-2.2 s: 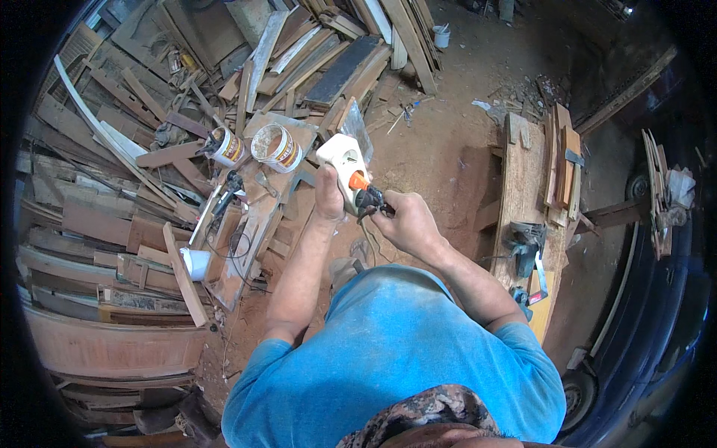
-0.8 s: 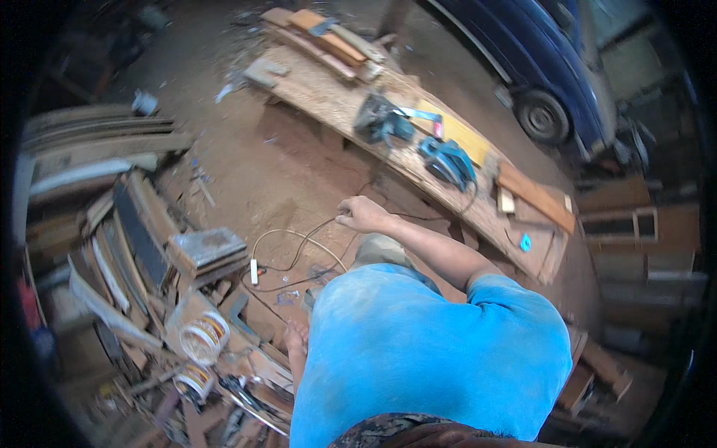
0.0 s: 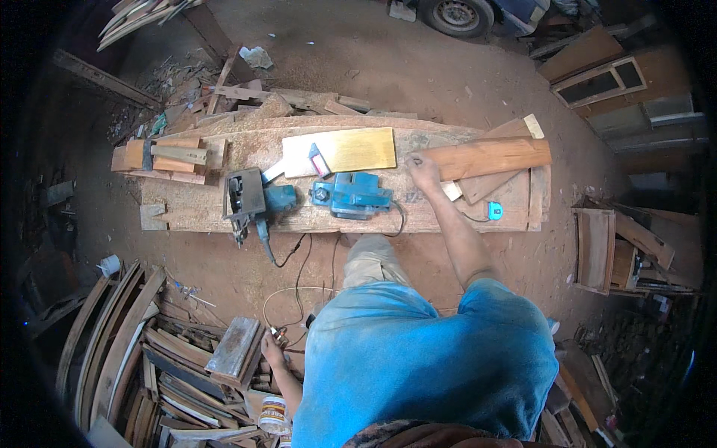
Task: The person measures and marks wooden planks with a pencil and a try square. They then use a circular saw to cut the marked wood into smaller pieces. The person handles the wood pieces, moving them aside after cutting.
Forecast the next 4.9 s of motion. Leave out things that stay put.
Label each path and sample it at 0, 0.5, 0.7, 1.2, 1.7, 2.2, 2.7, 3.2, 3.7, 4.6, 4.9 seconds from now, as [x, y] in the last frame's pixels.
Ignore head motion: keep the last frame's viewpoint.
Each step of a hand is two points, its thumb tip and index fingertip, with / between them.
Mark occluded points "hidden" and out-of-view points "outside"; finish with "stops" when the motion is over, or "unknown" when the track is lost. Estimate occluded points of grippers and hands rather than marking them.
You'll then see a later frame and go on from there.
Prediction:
left hand: [265, 330]/[273, 330] [290, 336]/[298, 338] [310, 343]/[318, 344] [326, 350]/[334, 352] [250, 241]/[251, 237] [255, 209]/[257, 212] [262, 211]/[262, 212] [262, 206]/[265, 198] [253, 201]/[267, 208] [217, 273]/[234, 276] [255, 316]/[269, 313]
right hand: [406, 158]/[408, 156] [326, 162]/[329, 157] [271, 216]/[281, 223] [268, 225]/[276, 220] [265, 224]/[276, 216] [272, 219]/[276, 228] [273, 222]/[286, 229] [268, 228]/[285, 228] [279, 216]/[273, 234] [284, 214]/[279, 228] [287, 240]/[291, 230]

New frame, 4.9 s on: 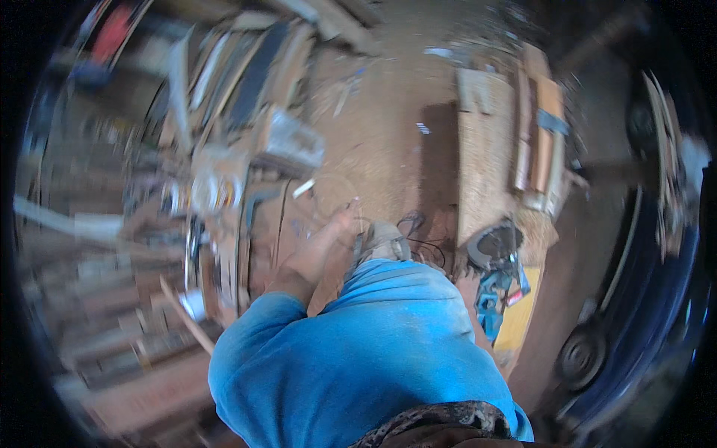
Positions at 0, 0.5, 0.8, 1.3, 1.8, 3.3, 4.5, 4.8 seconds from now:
teal and grey circular saw: [494, 251] [503, 236] [507, 239] [425, 250] [255, 289] [258, 236] [216, 189] [209, 186]
pale wooden plank: [186, 316] [186, 316] [186, 316] [186, 316] [194, 315] [217, 178] [217, 159] [215, 160]
left hand: [354, 198]/[354, 210] [326, 322]/[335, 329] [329, 335]/[340, 337] [267, 332]/[275, 334] [208, 339]/[210, 347] [196, 202]/[200, 214] [208, 191]/[203, 190] [205, 191]/[203, 192]
right hand: [458, 272]/[464, 272] [472, 257]/[478, 255] [480, 255]/[487, 249] [425, 247]/[427, 241] [257, 292]/[259, 291] [260, 254]/[267, 241] [216, 204]/[223, 197] [211, 201]/[216, 194]

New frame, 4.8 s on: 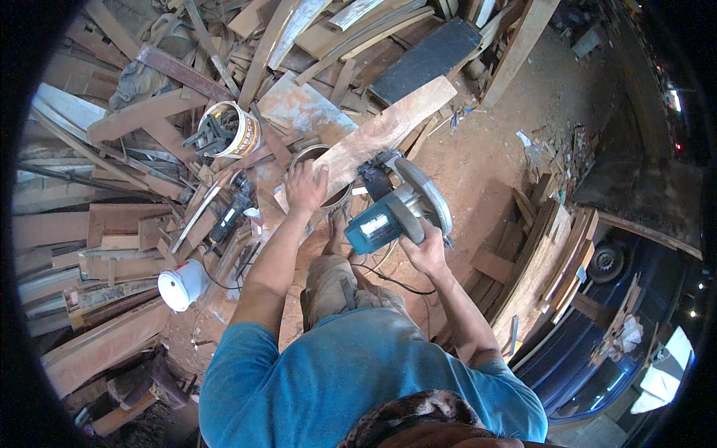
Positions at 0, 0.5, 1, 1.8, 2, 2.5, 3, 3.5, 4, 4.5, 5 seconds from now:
teal and grey circular saw: [398, 207] [386, 197] [409, 227] [377, 200] [372, 195] [362, 181] [355, 173] [355, 159] [350, 148] [344, 140] [432, 235]
pale wooden plank: [370, 142] [371, 138] [372, 140] [374, 137] [377, 135] [384, 130] [386, 128] [388, 129] [382, 129] [356, 146] [325, 169]
left hand: [325, 169]/[311, 162] [325, 169]/[313, 163] [326, 170]/[313, 164] [319, 170]/[312, 166] [318, 169]/[313, 167] [316, 170]/[313, 166] [321, 174]/[312, 162] [328, 190]/[314, 162] [321, 196]/[317, 174] [319, 192]/[317, 176] [314, 169]/[300, 161]
right hand: [405, 238]/[408, 228] [391, 230]/[395, 220] [414, 257]/[417, 253] [375, 236]/[382, 222] [371, 229]/[378, 215] [361, 212]/[368, 201] [354, 203]/[360, 192] [337, 192]/[347, 180] [323, 176]/[334, 166] [313, 163]/[324, 152] [427, 265]/[436, 246]

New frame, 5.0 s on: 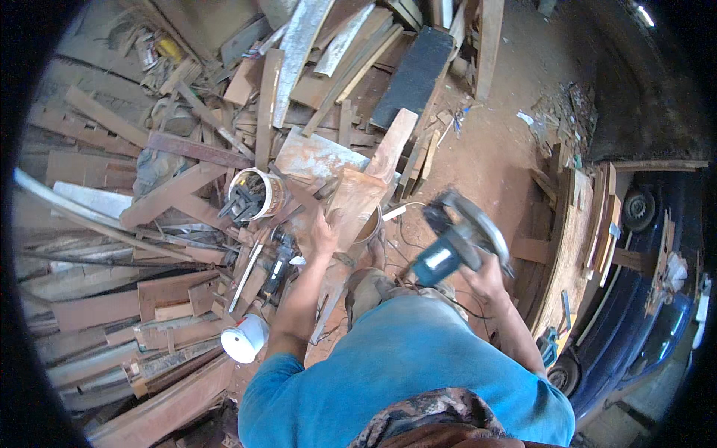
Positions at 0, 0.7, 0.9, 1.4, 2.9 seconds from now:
teal and grey circular saw: [459, 241] [513, 323] [513, 349] [478, 389] outside
pale wooden plank: [353, 207] [428, 224] [486, 239] [534, 282] [548, 346]
left hand: [344, 211]/[329, 206] [450, 226]/[467, 234] [519, 247]/[520, 259] [555, 286]/[543, 290] [515, 320]/[509, 325]
right hand: [462, 268]/[465, 249] [514, 331]/[515, 324] [512, 355]/[517, 346] [479, 391]/[479, 390] [494, 437]/[494, 439]

